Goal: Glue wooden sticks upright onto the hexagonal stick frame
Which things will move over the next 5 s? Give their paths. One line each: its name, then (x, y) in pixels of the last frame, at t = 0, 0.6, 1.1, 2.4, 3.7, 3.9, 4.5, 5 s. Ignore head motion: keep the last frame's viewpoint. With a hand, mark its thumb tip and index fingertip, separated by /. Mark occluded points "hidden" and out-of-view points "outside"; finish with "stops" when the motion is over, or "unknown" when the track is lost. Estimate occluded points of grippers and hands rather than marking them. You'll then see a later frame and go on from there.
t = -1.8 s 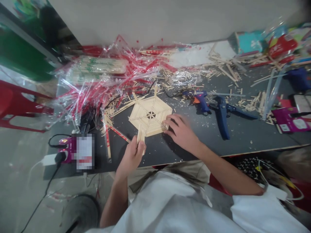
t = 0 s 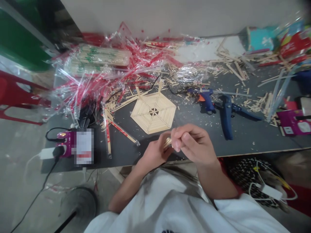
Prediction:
bundle of short wooden sticks: (167, 143) (131, 131) (153, 101) (145, 99) (152, 105) stops
blue hot glue gun: (206, 98) (206, 98) (205, 96) (198, 94) stops
left hand: (172, 149)/(171, 140) (136, 131)/(134, 134) (154, 106)/(147, 109) (149, 101)/(139, 105) (152, 108)/(148, 110) stops
right hand: (182, 136)/(177, 139) (242, 94)/(238, 93) (194, 100)/(206, 98) (196, 102)/(201, 101) (196, 101)/(199, 100) (196, 101)/(200, 100) (197, 100)/(202, 101) (198, 101)/(203, 102)

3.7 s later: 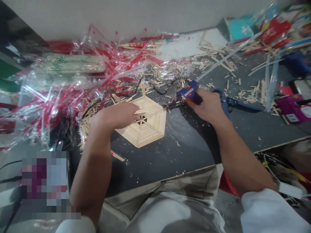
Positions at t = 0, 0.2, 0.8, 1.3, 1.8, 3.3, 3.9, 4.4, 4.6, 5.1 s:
bundle of short wooden sticks: (138, 113) (138, 113) (138, 113) (138, 113) (138, 113) (137, 98) (124, 105) (129, 105) (131, 106) (133, 107)
blue hot glue gun: (188, 93) (189, 93) (190, 92) (189, 94) (189, 93) (193, 86) stops
short wooden stick: hidden hidden hidden hidden hidden (177, 102) (179, 93) (175, 97) (170, 101) (167, 105)
left hand: (138, 117)/(134, 120) (136, 117)/(133, 119) (137, 117)/(133, 119) (137, 117)/(133, 119) (139, 117)/(134, 118) (139, 105)/(131, 114) (129, 111)/(121, 117) unknown
right hand: (187, 101)/(190, 100) (187, 101)/(191, 100) (188, 100)/(193, 100) (189, 101)/(195, 101) (188, 101)/(193, 100) (185, 100)/(182, 100) (186, 88)/(182, 83) (177, 99)/(178, 89) (172, 102)/(171, 95) (166, 107)/(166, 100)

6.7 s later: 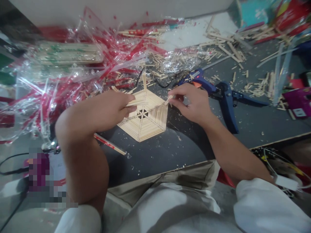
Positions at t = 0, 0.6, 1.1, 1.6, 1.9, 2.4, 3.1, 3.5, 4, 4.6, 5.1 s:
bundle of short wooden sticks: (134, 103) (136, 102) (137, 103) (138, 103) (138, 104) (138, 104) (137, 103) (149, 88) (155, 83) (146, 90) (146, 90)
left hand: (135, 108)/(126, 114) (137, 107)/(129, 114) (138, 108)/(127, 114) (137, 109)/(128, 114) (137, 109)/(128, 114) (136, 109)/(128, 115) (135, 109)/(128, 114) (137, 98)/(145, 98) (149, 93)/(147, 92) (149, 97)/(137, 100) (150, 97)/(138, 101)
right hand: (168, 102)/(167, 97) (170, 99)/(169, 95) (169, 98)/(168, 94) (169, 100)/(167, 98) (168, 100)/(170, 98) (166, 101)/(165, 94) (169, 101)/(168, 91) (168, 103)/(170, 92) (180, 91)/(181, 93) (183, 97)/(175, 99) (183, 93)/(177, 87)

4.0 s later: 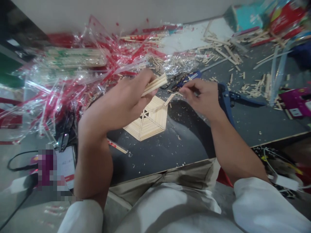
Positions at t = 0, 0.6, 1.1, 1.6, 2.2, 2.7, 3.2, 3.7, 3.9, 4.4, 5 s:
bundle of short wooden sticks: (155, 85) (147, 90) (146, 91) (159, 100) (140, 121) (135, 117) stops
left hand: (150, 93)/(148, 92) (149, 97)/(139, 100) (151, 97)/(139, 101) (147, 107)/(146, 108) (139, 128)/(139, 123) (135, 120)/(134, 117) (140, 122)/(136, 121) (139, 123)/(137, 118) (139, 122)/(137, 119) stops
right hand: (179, 92)/(180, 94) (181, 98)/(174, 99) (181, 93)/(176, 88) (185, 88)/(178, 91) (188, 85)/(181, 84) (183, 93)/(173, 90) (179, 97)/(172, 97) (181, 95)/(173, 94) (181, 97)/(173, 96) (179, 96)/(170, 95) (179, 96)/(171, 93)

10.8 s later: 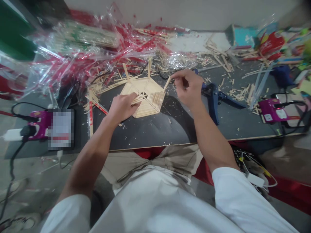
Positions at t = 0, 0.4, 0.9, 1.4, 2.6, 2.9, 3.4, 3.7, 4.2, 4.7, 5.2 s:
right hand: (176, 78)/(169, 79) (175, 79)/(169, 78) (177, 78)/(170, 77) (176, 79)/(169, 78) (175, 78)/(168, 75) (177, 78)/(169, 74) (180, 75)/(172, 72) (181, 75)/(174, 71) (176, 77)/(169, 76) stops

